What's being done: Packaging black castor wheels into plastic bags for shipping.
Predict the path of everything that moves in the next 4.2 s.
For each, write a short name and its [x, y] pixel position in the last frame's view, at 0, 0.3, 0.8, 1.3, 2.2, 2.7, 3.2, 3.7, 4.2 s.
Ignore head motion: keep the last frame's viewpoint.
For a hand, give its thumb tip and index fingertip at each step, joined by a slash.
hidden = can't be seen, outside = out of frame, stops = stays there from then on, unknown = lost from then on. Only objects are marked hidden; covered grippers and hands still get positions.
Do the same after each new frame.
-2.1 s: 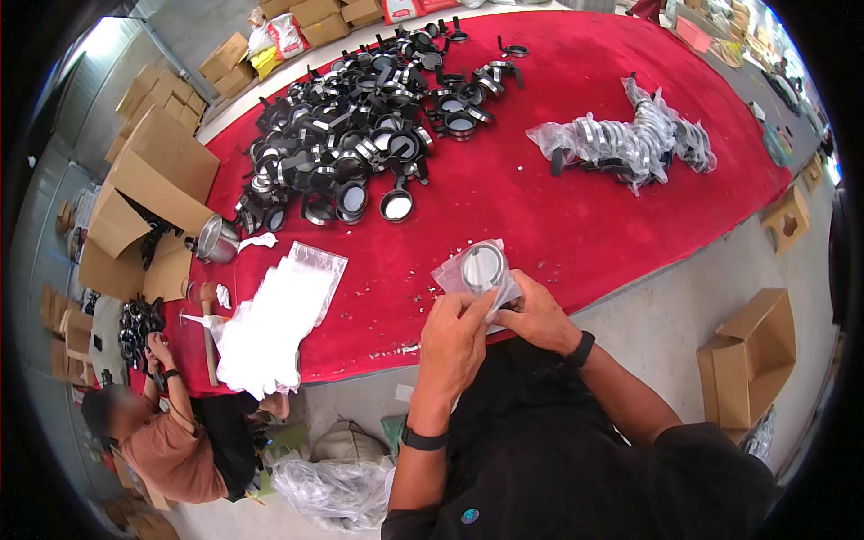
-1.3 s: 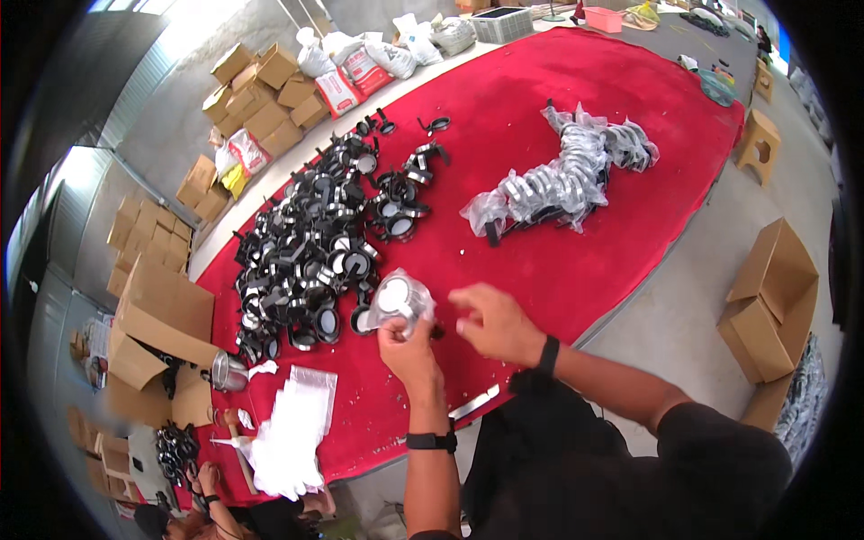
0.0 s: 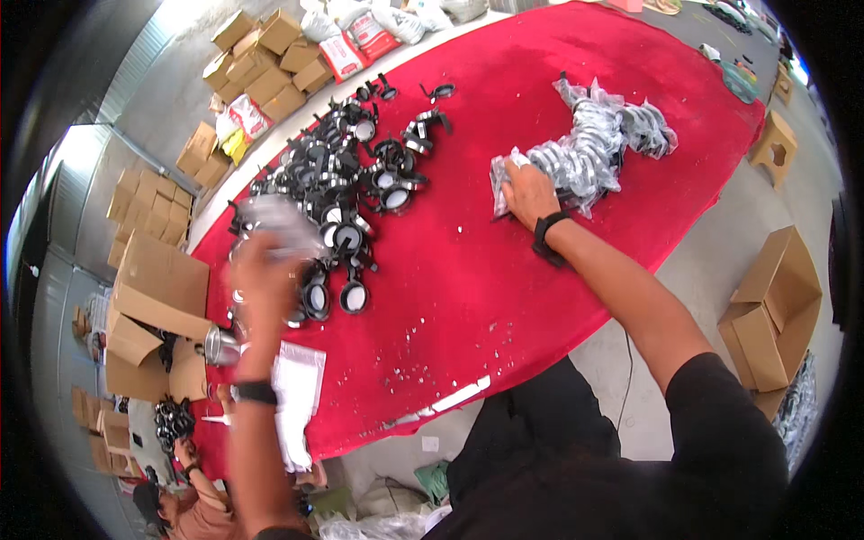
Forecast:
round black and steel part in a clear bag: [281, 227] [460, 189] [485, 188] stops
round black and steel part with handle: [354, 297] [354, 297] [354, 297] [354, 297] [433, 398] [429, 389] [446, 118] [386, 128] [363, 176]
round black and steel part with handle: [396, 198] [396, 198] [396, 198] [396, 198] [396, 198] [396, 198] [396, 198] [396, 198] [377, 269]
left hand: [292, 255]/[279, 252] [465, 210]/[460, 203] [484, 217]/[492, 209] [418, 268]/[410, 251] [431, 402]/[423, 385] [378, 399]/[362, 370] [376, 376]/[353, 355] [375, 422]/[353, 405] [378, 417]/[354, 404]
right hand: [504, 185]/[506, 163] [496, 191]/[499, 166] [523, 265]/[523, 241] [531, 281]/[530, 263] [469, 405]/[420, 372] [457, 404]/[443, 381] [437, 136]/[445, 138] [390, 136]/[397, 134] [359, 196]/[372, 187]

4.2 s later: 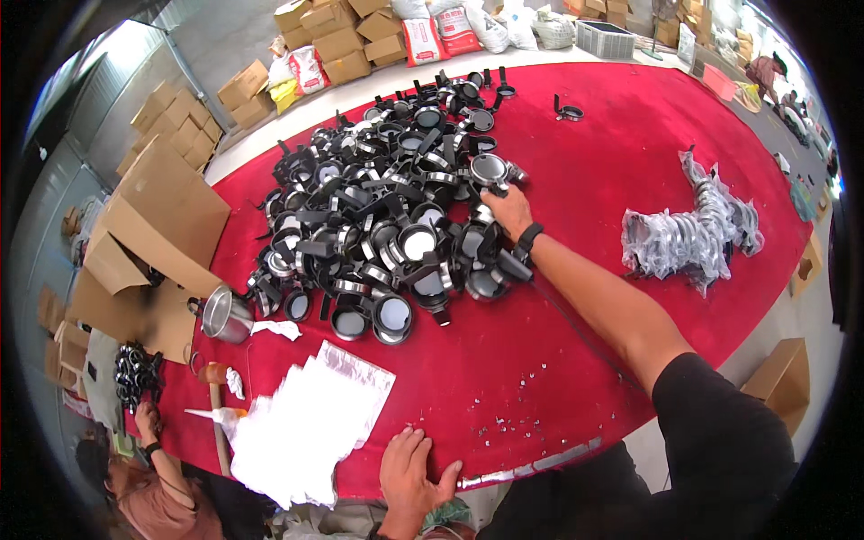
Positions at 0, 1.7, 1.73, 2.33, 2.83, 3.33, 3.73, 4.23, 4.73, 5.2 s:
round black and steel part with handle: [489, 170] [615, 414] [611, 415] [594, 423] [582, 414] [583, 386] [617, 333] [659, 331] [680, 342] [626, 390]
clear plastic bag: hidden hidden hidden [287, 417] [319, 401] [521, 439] [545, 397] [592, 382] [607, 391] [585, 431]
clear plastic bag: hidden hidden hidden hidden hidden [446, 517] [514, 476] [515, 444] [495, 432] [547, 460]
round black and steel part with handle: [486, 283] [500, 347] stops
left hand: [455, 460]/[429, 441] [340, 428]/[337, 427] [341, 427]/[337, 427] [280, 406]/[275, 404] [309, 418]/[327, 416] [509, 438]/[513, 434] [510, 432]/[487, 414] [452, 432]/[451, 426] [486, 430]/[485, 421] [562, 432]/[548, 432]
right hand: [483, 191]/[493, 186] [607, 424]/[605, 419] [604, 425]/[602, 421] [587, 436]/[585, 430] [562, 454]/[560, 428] [551, 433]/[556, 418] [584, 381]/[585, 352] [621, 375]/[623, 341] [640, 384]/[641, 357] [592, 434]/[599, 419]

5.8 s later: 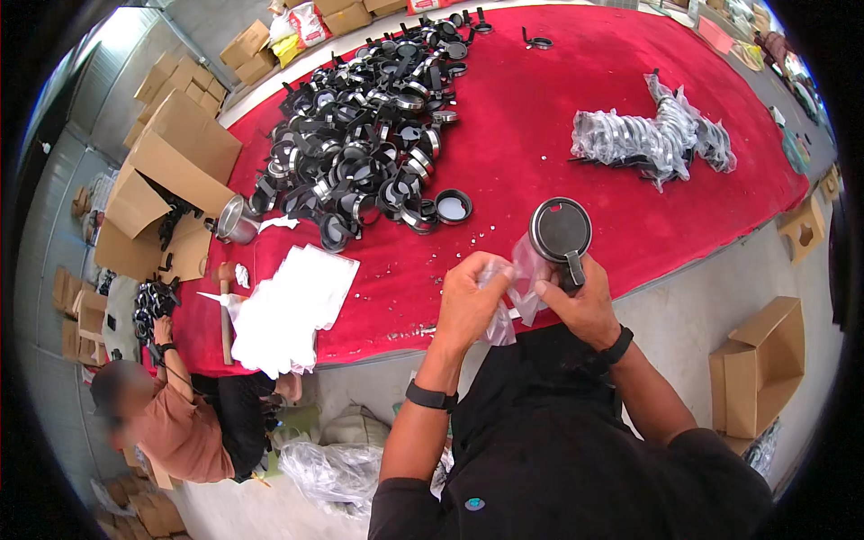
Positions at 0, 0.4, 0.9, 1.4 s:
round black and steel part with handle: [560, 229] [574, 247] [545, 291] [536, 265]
clear plastic bag: [497, 313] [497, 311] [502, 331] [519, 334]
left hand: [508, 267]/[505, 269] [496, 262]/[493, 266] [518, 290]/[512, 283] [534, 309]/[532, 301]
right hand: [539, 284]/[546, 266] [567, 292]/[569, 274] [562, 320]/[558, 318] [536, 318]/[542, 302]

